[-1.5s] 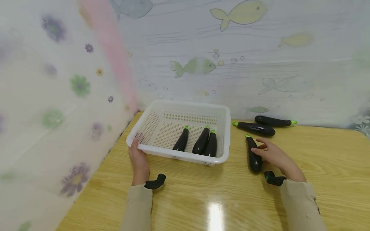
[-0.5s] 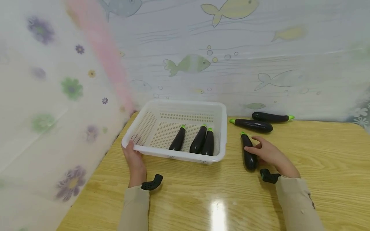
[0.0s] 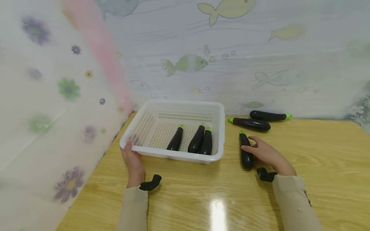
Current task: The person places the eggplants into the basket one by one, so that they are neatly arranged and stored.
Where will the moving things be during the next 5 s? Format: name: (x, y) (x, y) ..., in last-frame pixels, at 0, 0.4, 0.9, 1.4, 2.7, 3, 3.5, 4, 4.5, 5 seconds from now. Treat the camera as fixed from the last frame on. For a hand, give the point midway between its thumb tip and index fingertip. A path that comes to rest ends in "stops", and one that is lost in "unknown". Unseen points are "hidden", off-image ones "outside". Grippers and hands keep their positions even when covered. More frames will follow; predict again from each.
dark purple eggplant: (246, 151) (246, 144) (244, 138) (243, 136) (235, 127) (233, 125) (217, 119) (201, 116) (195, 120) (191, 127)
right hand: (244, 141) (246, 135) (247, 129) (246, 128) (235, 120) (234, 119) (219, 116) (201, 113) (193, 117) (187, 124)

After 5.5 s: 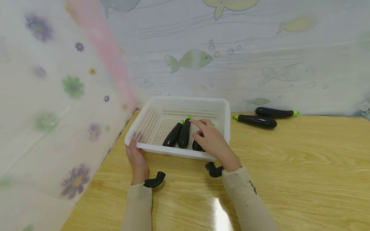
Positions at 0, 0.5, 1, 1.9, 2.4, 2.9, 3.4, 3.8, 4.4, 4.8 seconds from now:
dark purple eggplant: (257, 121) (257, 121) (257, 121) (257, 121) (257, 121) (257, 121) (257, 121) (257, 121) (251, 124) (249, 124)
right hand: (190, 126) (190, 126) (196, 120) (240, 114) (264, 118) (275, 123) (278, 122) (273, 121) (263, 124) (262, 125)

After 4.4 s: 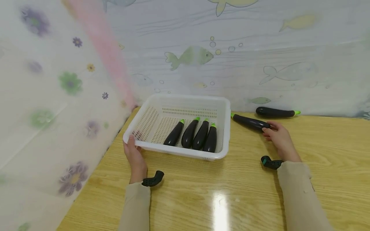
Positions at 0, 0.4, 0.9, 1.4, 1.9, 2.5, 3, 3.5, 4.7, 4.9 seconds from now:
right hand: (264, 123) (263, 124) (260, 125) (256, 126) (258, 125) (268, 126) (263, 130) (251, 130) (256, 121) (254, 119)

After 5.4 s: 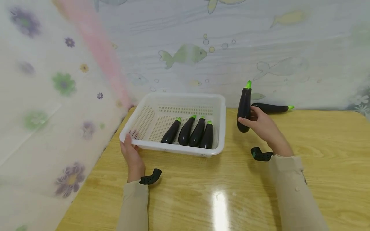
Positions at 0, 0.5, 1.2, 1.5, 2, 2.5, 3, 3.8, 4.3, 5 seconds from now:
dark purple eggplant: (245, 108) (242, 106) (231, 106) (223, 109) (204, 111) (186, 108) (179, 110) (174, 119) (173, 124) (174, 127)
right hand: (242, 112) (243, 103) (234, 101) (223, 105) (203, 106) (186, 103) (178, 105) (169, 119) (167, 124) (169, 126)

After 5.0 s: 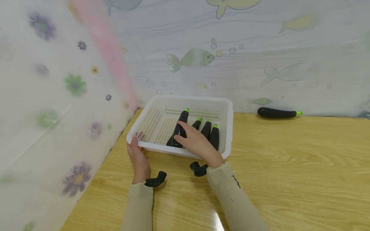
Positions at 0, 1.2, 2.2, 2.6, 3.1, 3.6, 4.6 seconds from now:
dark purple eggplant: (180, 129) (181, 128) (170, 132) stops
right hand: (175, 128) (174, 131) (173, 135) (171, 134) (164, 133) (183, 126) (241, 108)

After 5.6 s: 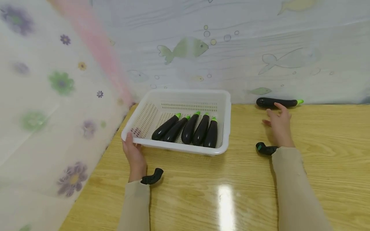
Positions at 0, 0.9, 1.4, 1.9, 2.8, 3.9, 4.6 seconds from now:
dark purple eggplant: (277, 103) (274, 105) (274, 109) (267, 112) (270, 114) (266, 102) (253, 90)
right hand: (270, 105) (265, 104) (265, 108) (259, 119) (262, 110) (263, 98) (250, 87)

